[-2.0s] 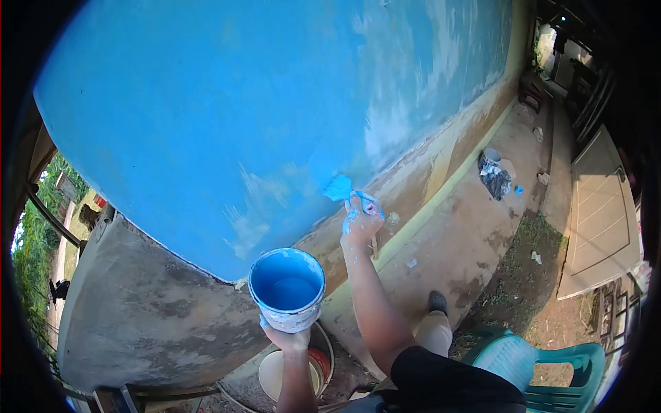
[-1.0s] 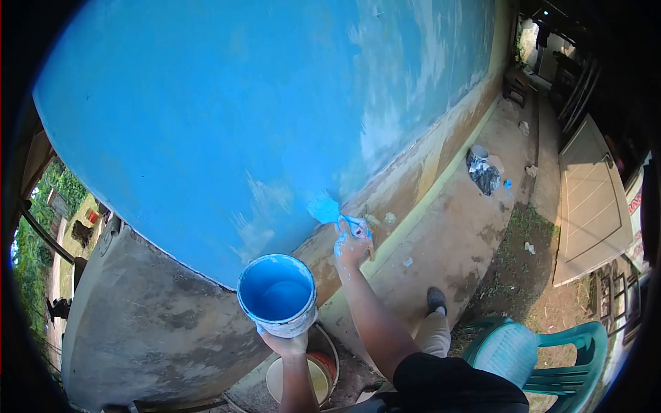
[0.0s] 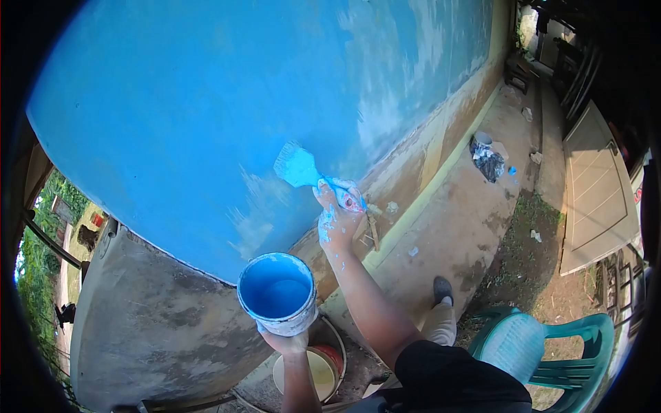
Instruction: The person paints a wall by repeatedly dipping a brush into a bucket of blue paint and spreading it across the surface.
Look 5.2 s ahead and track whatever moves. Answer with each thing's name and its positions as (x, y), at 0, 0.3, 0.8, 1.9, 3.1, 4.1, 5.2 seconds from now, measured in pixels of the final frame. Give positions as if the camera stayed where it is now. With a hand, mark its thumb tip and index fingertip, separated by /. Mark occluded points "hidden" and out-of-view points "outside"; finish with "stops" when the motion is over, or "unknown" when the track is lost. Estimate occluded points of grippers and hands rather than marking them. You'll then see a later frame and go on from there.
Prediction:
small bucket of blue paint: (276, 292) (277, 293) (264, 300) (250, 312) (318, 284) (282, 309) (244, 338)
blue paint-covered paintbrush: (313, 178) (345, 219) (304, 198) (275, 204) (329, 271) (311, 216) (301, 249)
right hand: (325, 186)/(331, 187) (347, 218)/(349, 219) (311, 204)/(315, 209) (279, 209)/(286, 213) (340, 275)/(328, 281) (322, 221)/(329, 216) (304, 247)/(309, 252)

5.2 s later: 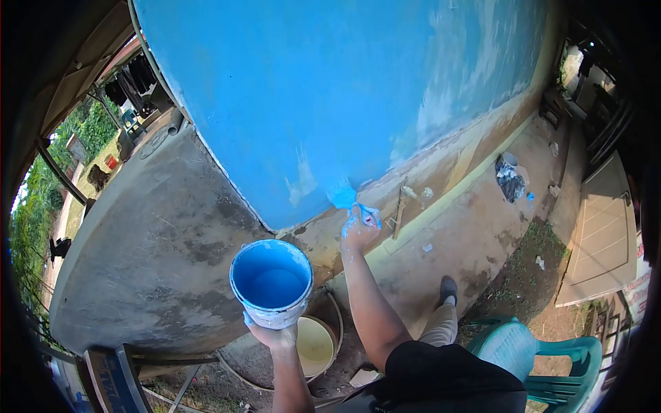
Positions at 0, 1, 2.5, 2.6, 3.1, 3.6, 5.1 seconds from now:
small bucket of blue paint: (273, 283) (272, 277) (344, 252) (340, 252) (331, 251) (331, 242) (316, 270)
blue paint-covered paintbrush: (351, 203) (345, 187) (387, 234) (381, 237) (366, 230) (355, 224) (320, 183)
left hand: (247, 308)/(258, 285) (247, 302)/(257, 279) (287, 258)/(304, 234) (284, 260)/(301, 234) (283, 270)/(299, 244) (287, 263)/(300, 238) (297, 296)/(303, 274)
right hand: (354, 202)/(358, 207) (350, 192)/(353, 199) (386, 235)/(400, 235) (383, 242)/(395, 238) (373, 253)/(368, 242) (367, 252)/(360, 244) (338, 204)/(325, 195)

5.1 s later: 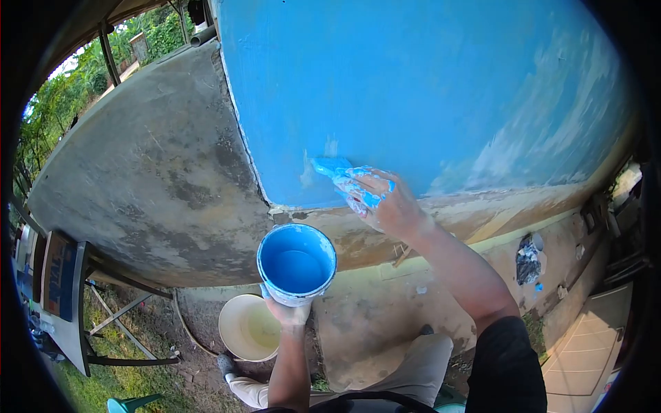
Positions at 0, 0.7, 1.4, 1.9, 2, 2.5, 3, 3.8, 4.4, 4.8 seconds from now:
small bucket of blue paint: (296, 264) (288, 268) (279, 273) (280, 269) (278, 269) (262, 269) (241, 278) (247, 277) (270, 271) (279, 269)
blue paint-covered paintbrush: (341, 173) (340, 163) (344, 162) (356, 162) (349, 168) (307, 176) (297, 234) (320, 189) (348, 209) (370, 155)
left hand: (264, 283)/(281, 263) (251, 287)/(269, 265) (247, 288)/(261, 270) (249, 283)/(266, 265) (250, 283)/(266, 266) (236, 285)/(253, 266) (217, 298)/(235, 277) (220, 296)/(237, 274) (241, 288)/(260, 268) (249, 286)/(266, 267)
right hand: (350, 207)/(340, 190) (350, 203)/(345, 187) (346, 204)/(338, 187) (365, 203)/(358, 188) (356, 207)/(350, 193) (316, 212)/(305, 194) (304, 254)/(297, 239) (326, 223)/(317, 205) (353, 230)/(345, 218) (377, 198)/(371, 184)

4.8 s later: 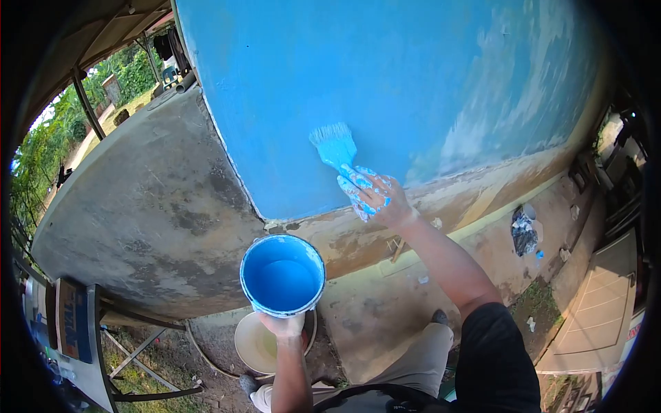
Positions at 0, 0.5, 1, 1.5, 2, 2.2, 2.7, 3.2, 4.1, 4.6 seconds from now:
small bucket of blue paint: (282, 276) (291, 272) (300, 269) (300, 258) (310, 261) (315, 265) (328, 267) (332, 265) (327, 263) (390, 238)
blue paint-covered paintbrush: (342, 161) (360, 158) (362, 223) (370, 184) (386, 190) (382, 210) (387, 215) (389, 221) (426, 177) (489, 168)
right hand: (355, 196)/(346, 185) (372, 185)/(360, 172) (368, 243)/(361, 236) (381, 210)/(372, 201) (394, 215)/(387, 204) (388, 232)/(382, 224) (392, 234)/(386, 226) (393, 237)/(388, 229) (435, 185)/(435, 184) (502, 170)/(501, 169)

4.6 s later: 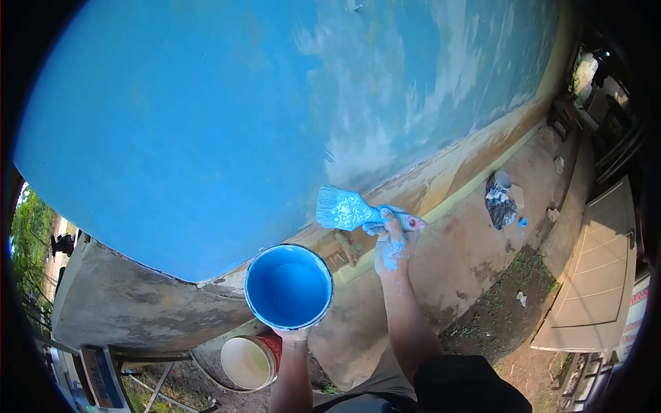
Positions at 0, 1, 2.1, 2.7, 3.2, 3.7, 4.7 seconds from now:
small bucket of blue paint: (289, 287) (303, 281) (265, 303) (253, 280) (247, 268) (247, 245) (215, 243)
blue paint-covered paintbrush: (364, 214) (340, 289) (284, 338) (349, 278) (387, 171) (380, 174) (320, 25)
left hand: (260, 300)/(274, 281) (236, 285)/(259, 261) (214, 316)/(241, 291) (200, 286)/(226, 266) (211, 278)/(242, 261) (210, 256)/(236, 235) (177, 268)/(209, 238)
right hand: (384, 212)/(385, 208) (336, 300)/(351, 295) (288, 353)/(287, 342) (377, 285)/(376, 285) (406, 187)/(405, 182) (391, 176)/(390, 174) (338, 30)/(337, 35)

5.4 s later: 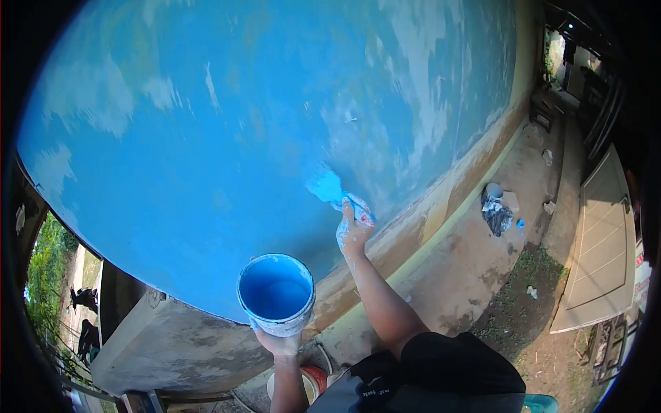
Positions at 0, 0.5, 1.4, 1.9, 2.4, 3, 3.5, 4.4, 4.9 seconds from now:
small bucket of blue paint: (276, 294) (269, 302) (244, 312) (239, 313) (239, 314) (233, 319) (237, 328) (277, 262) (261, 266)
blue paint-covered paintbrush: (337, 195) (338, 203) (251, 185) (303, 241) (279, 241) (204, 194) (236, 217) (284, 243) (249, 244)
left hand: (253, 315)/(271, 291) (248, 321)/(266, 296) (224, 333)/(240, 307) (215, 333)/(231, 309) (215, 332)/(231, 309) (218, 346)/(225, 318) (224, 355)/(229, 327) (225, 288)/(239, 260) (223, 302)/(233, 272)
right hand: (346, 202)/(346, 199) (349, 203)/(347, 201) (265, 190)/(265, 190) (309, 239)/(310, 236) (286, 243)/(289, 239) (225, 225)/(208, 214) (252, 227)/(244, 228) (289, 252)/(284, 244) (258, 255)/(254, 244)

